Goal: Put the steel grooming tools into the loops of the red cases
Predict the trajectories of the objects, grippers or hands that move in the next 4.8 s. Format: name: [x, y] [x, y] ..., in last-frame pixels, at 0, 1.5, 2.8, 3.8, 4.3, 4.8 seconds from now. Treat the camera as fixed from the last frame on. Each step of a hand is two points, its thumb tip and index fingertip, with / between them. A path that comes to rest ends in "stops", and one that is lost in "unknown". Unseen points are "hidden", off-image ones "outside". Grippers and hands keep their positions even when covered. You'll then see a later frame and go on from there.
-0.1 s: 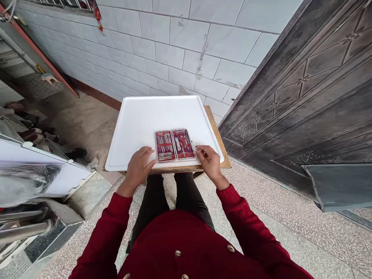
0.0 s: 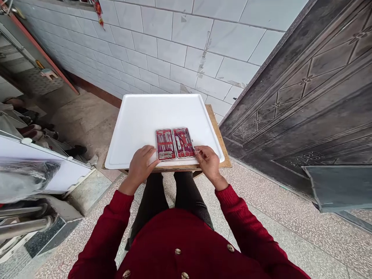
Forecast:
small steel nail clippers: [166, 155] [173, 145] [138, 140] stops
bunch of thin steel tools: [166, 146] [166, 146] [164, 143] hidden hidden [162, 138]
right hand: [197, 151]/[194, 149] [176, 148]/[179, 149] [162, 136]/[166, 138] [159, 139]/[161, 139] [160, 136]/[162, 139] [158, 135]/[160, 137]

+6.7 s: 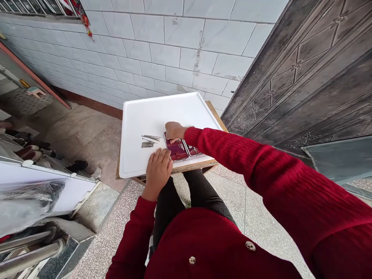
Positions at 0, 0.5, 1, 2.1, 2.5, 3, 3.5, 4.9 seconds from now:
flat steel nail tool: hidden hidden hidden [177, 139] [178, 139] [178, 139] [178, 139] [150, 138]

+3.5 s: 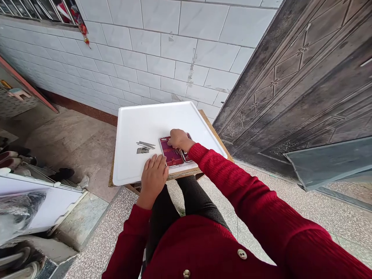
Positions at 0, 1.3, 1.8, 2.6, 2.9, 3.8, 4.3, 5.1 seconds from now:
flat steel nail tool: [174, 145] [146, 144] [146, 144] [146, 144] [146, 144] [146, 144] [146, 144] hidden
thin steel pick: hidden hidden hidden [171, 145] [172, 144] [149, 138] [149, 141] [149, 141]
right hand: [170, 144]/[171, 142] [167, 139]/[167, 141] [172, 142]/[172, 139] [171, 144]/[173, 140] [171, 143]/[173, 140] [149, 138]/[150, 136] [171, 139]/[171, 139] [171, 143]/[171, 147]

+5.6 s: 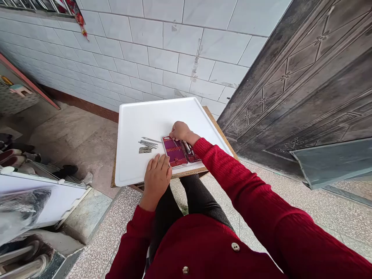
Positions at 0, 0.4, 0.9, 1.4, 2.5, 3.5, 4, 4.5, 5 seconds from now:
slim steel cuticle pusher: [175, 143] [175, 143] [148, 137] [151, 138] stops
steel tweezers: hidden hidden hidden [189, 133] [196, 127] stops
steel cuticle nippers: hidden hidden hidden hidden [190, 141] [192, 139] [191, 136] [187, 122] [187, 123]
right hand: [172, 136]/[173, 140] [174, 141]/[175, 146] [151, 137]/[149, 137] [185, 130]/[184, 131] [198, 127]/[196, 129] [194, 134]/[194, 137] [192, 134]/[191, 133] [191, 118]/[191, 119] [189, 125]/[190, 128]

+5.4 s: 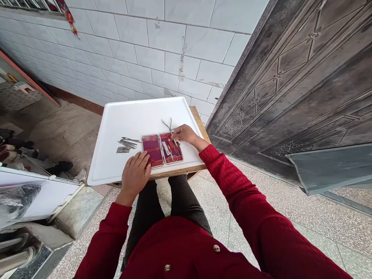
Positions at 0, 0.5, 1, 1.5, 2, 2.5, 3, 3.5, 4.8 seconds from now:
slim steel nail file: [175, 141] [173, 125] stops
large steel nail clipper: [166, 149] [166, 149] [166, 149] [166, 149] [166, 149] [166, 149] [166, 149] [166, 149] [180, 141]
right hand: [170, 138]/[174, 140] [175, 124]/[175, 126] [176, 141]/[176, 144] [176, 144]/[174, 141] [172, 140]/[174, 144] [172, 140]/[172, 144] [169, 138]/[171, 139] [172, 121]/[173, 124] [183, 145]/[185, 147]

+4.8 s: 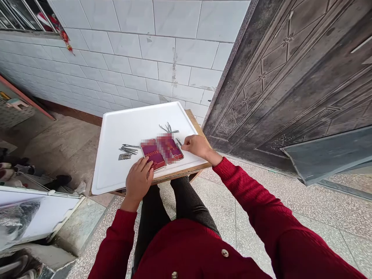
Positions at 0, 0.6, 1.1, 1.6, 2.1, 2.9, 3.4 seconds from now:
small steel scissors: [173, 157] [172, 155] [174, 156] [186, 138] [183, 138] stops
right hand: [182, 147]/[184, 149] [178, 155]/[177, 156] [180, 159]/[180, 160] [193, 142]/[193, 142] [186, 137]/[184, 137] [175, 161]/[168, 162] [175, 161]/[169, 162]

